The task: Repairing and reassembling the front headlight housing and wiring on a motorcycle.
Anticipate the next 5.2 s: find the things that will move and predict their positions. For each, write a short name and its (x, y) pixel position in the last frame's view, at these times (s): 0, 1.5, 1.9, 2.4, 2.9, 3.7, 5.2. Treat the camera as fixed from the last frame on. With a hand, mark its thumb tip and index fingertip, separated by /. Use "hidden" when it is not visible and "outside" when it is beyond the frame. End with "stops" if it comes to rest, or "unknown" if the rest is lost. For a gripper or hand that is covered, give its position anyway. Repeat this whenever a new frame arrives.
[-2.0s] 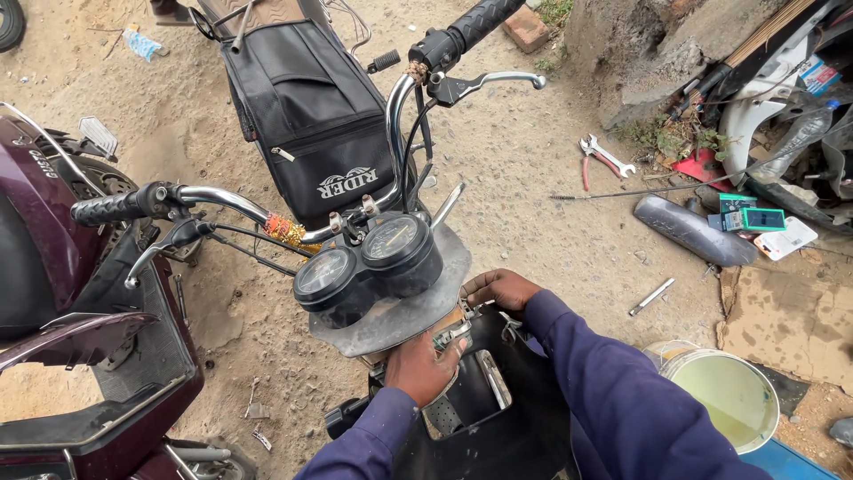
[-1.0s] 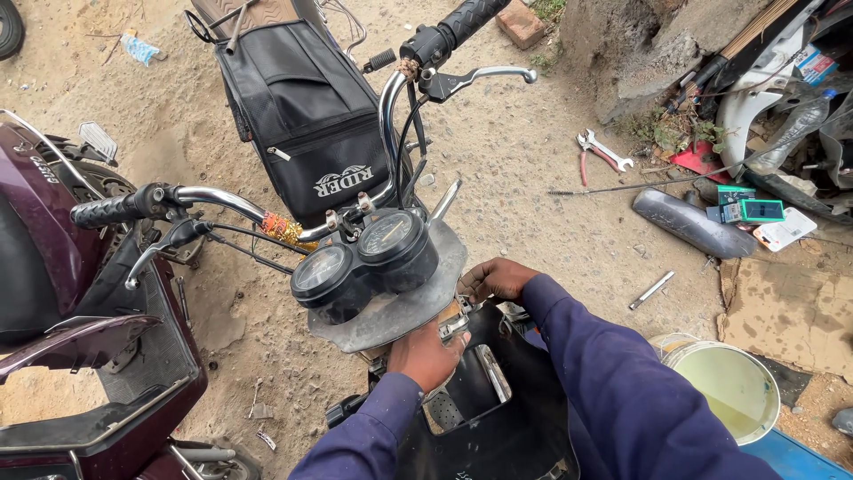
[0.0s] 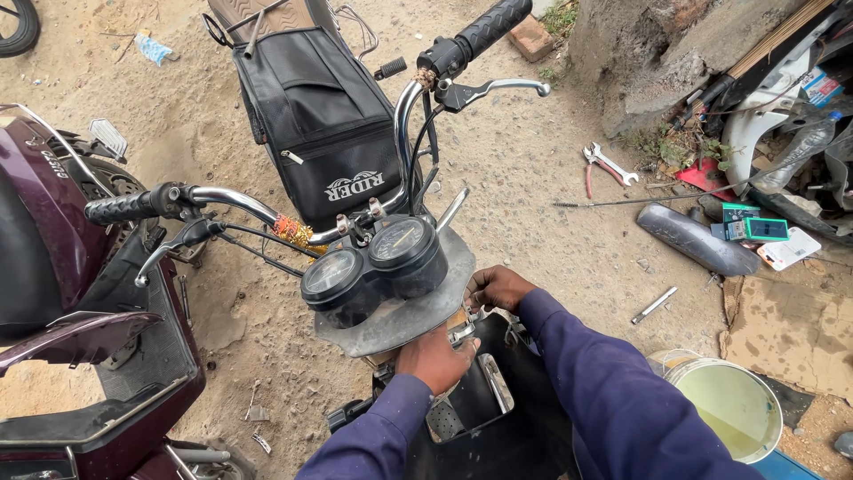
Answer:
black headlight cowl: (498, 416) (505, 370) (510, 382) (514, 398) (514, 423) (505, 407) (482, 387)
thin black wire lead: (477, 312) (470, 308) (472, 304) (476, 300) (472, 302) (479, 296) (487, 290)
left hand: (476, 342)/(445, 313) (457, 321)/(449, 324) (446, 330)/(449, 328) (460, 331)/(469, 312) (489, 372)/(491, 336) (453, 397)/(450, 377) (379, 421)/(390, 422)
right hand: (470, 302)/(467, 299) (468, 291)/(463, 291) (468, 297)/(468, 297) (476, 292)/(472, 288) (476, 296)/(472, 295) (486, 298)/(484, 298) (494, 306)/(486, 303)

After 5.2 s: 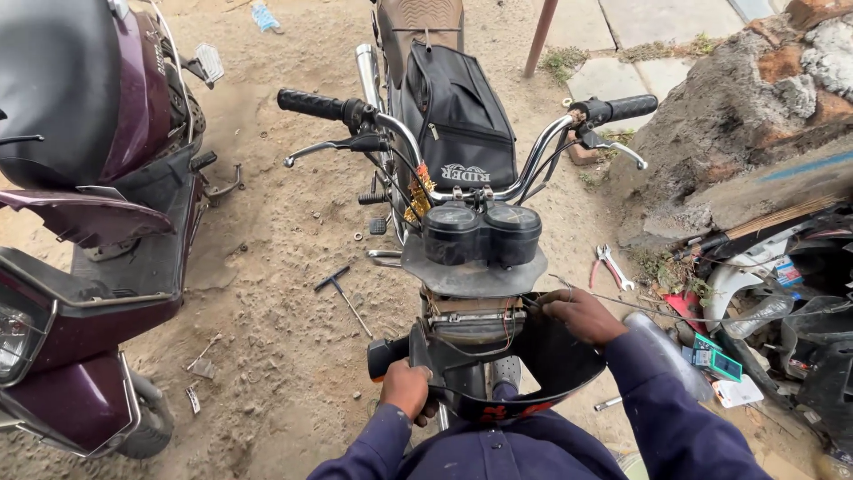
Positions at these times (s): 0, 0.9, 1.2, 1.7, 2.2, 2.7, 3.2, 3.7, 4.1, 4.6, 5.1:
black headlight cowl: (522, 371) (558, 381) (542, 381) (549, 383) (551, 384) (553, 384) (556, 390) (557, 391) (556, 388) (556, 387) (548, 383)
sleeved red and green wire lead: (509, 333) (536, 351) (390, 313) (442, 314) (442, 310) (450, 317) (457, 323) (450, 328) (452, 323) (457, 317) (457, 314)
thin black wire lead: (544, 296) (555, 302) (551, 305) (550, 311) (552, 312) (552, 312) (556, 315) (559, 317) (558, 318) (557, 314) (552, 313)
left hand: (427, 370)/(432, 376) (510, 369)/(511, 362) (364, 281)/(378, 273) (431, 306)/(427, 304) (431, 304)/(434, 294) (435, 302)/(440, 300) (442, 300)/(441, 298) (439, 308)/(444, 296) (437, 294)/(443, 294) (451, 286)/(455, 296) (456, 286)/(459, 289)
right hand: (548, 310)/(537, 308) (557, 326)/(547, 316) (561, 326)/(551, 315) (566, 330)/(556, 318) (567, 330)/(559, 319) (572, 332)/(562, 322) (575, 335)/(566, 324) (576, 334)/(564, 327) (574, 336)/(564, 327) (572, 336)/(564, 326) (568, 333)/(555, 326)

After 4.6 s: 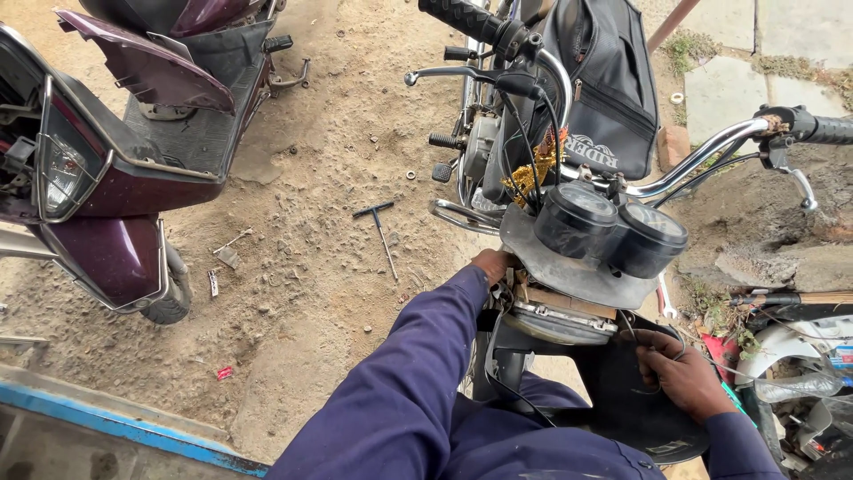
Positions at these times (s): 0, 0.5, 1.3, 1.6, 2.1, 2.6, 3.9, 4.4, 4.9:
black headlight cowl: (602, 396) (595, 389) (595, 381) (593, 378) (589, 376) (588, 377) (620, 397) (633, 414) (622, 390)
sleeved red and green wire lead: (509, 291) (504, 287) (503, 279) (499, 278) (499, 284) (508, 279) (506, 303) (518, 324) (515, 313)
thin black wire lead: (629, 324) (625, 322) (622, 318) (623, 316) (623, 313) (616, 320) (581, 313) (643, 300) (665, 327)
left hand: (518, 258)/(517, 270) (517, 259)/(517, 262) (510, 259)/(499, 253) (503, 257)/(494, 249) (501, 264)/(503, 273) (507, 253)/(512, 260) (512, 346)/(505, 342) (517, 362)/(507, 360) (525, 346)/(507, 338)
right hand: (640, 352)/(630, 338) (637, 348)/(623, 335) (633, 341)/(623, 328) (633, 340)/(622, 327) (634, 336)/(623, 322) (621, 306)/(612, 316) (595, 344)/(588, 330) (639, 319)/(625, 322) (717, 315)/(695, 312)

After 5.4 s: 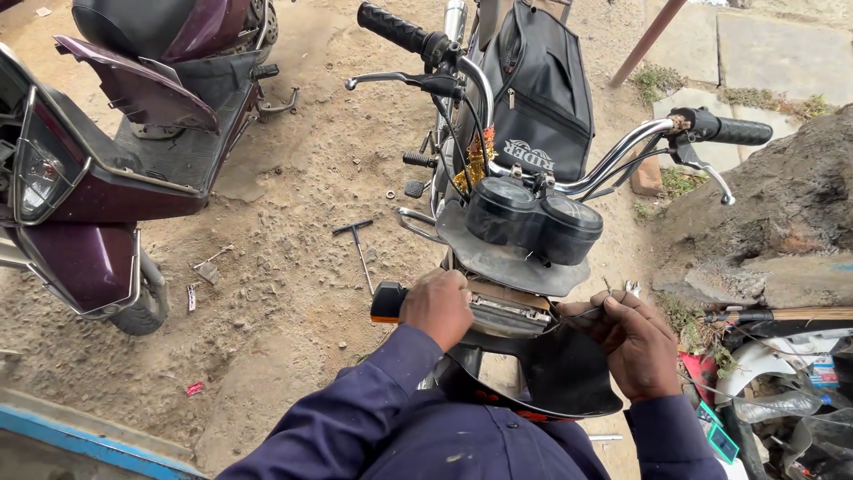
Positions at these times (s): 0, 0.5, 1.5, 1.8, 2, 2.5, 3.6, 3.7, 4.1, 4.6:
black headlight cowl: (536, 371) (545, 376) (522, 378) (523, 375) (517, 379) stops
sleeved red and green wire lead: (450, 273) (453, 298) (449, 301) (464, 286) (478, 297) (494, 309) stops
thin black wire lead: (570, 313) (565, 320) (527, 334) (529, 334) (529, 328) (526, 311) (514, 314) (514, 314) (513, 311) (509, 308)
left hand: (472, 295)/(464, 297) (527, 352)/(522, 348) (468, 280)/(458, 269) (461, 270)/(456, 268) (473, 280)/(465, 282) (497, 289)/(496, 307) stops
right hand: (613, 304)/(594, 302) (598, 305)/(578, 310) (526, 344)/(520, 333) (523, 345)/(523, 335) (526, 339)/(527, 333) (538, 315)/(543, 310) (518, 320)/(528, 317) (517, 320)/(528, 318) (514, 317)/(526, 317) (508, 321)/(519, 317)

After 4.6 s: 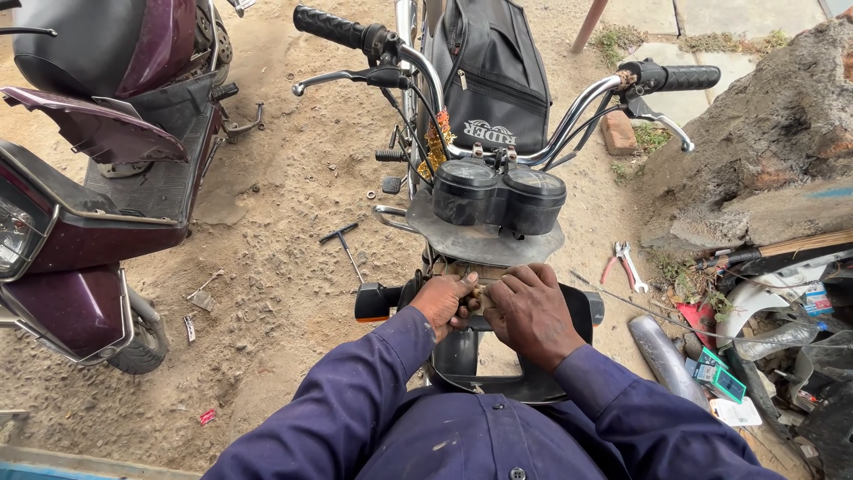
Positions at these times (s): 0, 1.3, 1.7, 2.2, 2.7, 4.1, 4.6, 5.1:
sleeved red and green wire lead: (476, 291) (454, 289) (450, 291) (452, 294) (439, 292) (454, 291) stops
thin black wire lead: (486, 292) (472, 285) (461, 284) (460, 290) stops
left hand: (476, 273)/(473, 291) (442, 298)/(448, 296) (450, 296)/(455, 293) (466, 301)/(455, 300) (446, 286)/(440, 283) (454, 292)/(451, 294) (460, 293)/(450, 297) (454, 292)/(447, 286)
right hand: (487, 305)/(497, 299) (493, 298)/(483, 282) (476, 292)/(478, 281) (473, 298)/(463, 281) (473, 300)/(465, 286) (481, 296)/(468, 284) (482, 298)/(469, 285) (474, 296)/(466, 286)

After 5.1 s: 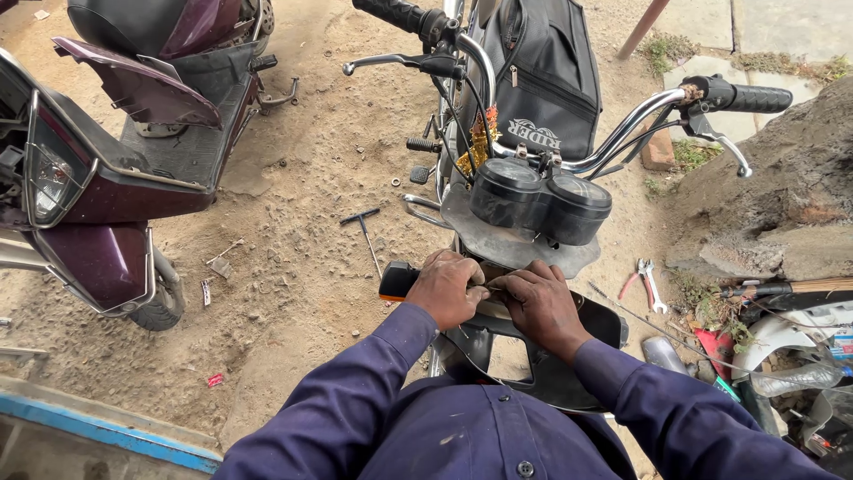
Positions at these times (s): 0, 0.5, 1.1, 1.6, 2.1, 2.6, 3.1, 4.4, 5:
sleeved red and green wire lead: (480, 288) (484, 293) (495, 282) (501, 290) (501, 288) (510, 289) (511, 282) hidden hidden
thin black wire lead: (492, 289) (493, 295) (529, 286) (529, 286) (529, 286) (529, 286) (535, 277) hidden hidden
left hand: (480, 291)/(474, 284) (484, 293)/(478, 296) (490, 300)/(482, 293) (489, 308)/(493, 304) (491, 291)/(494, 288) (500, 296)/(498, 284) (503, 289)/(502, 278) (512, 294)/(502, 278) (512, 287)/(506, 272)
right hand: (501, 298)/(493, 287) (507, 301)/(495, 288) (555, 299)/(554, 275) (545, 314)/(538, 281) (523, 320)/(523, 300) (519, 314)/(519, 293) (526, 295)/(525, 294) (545, 287)/(536, 300) (557, 284)/(542, 291)

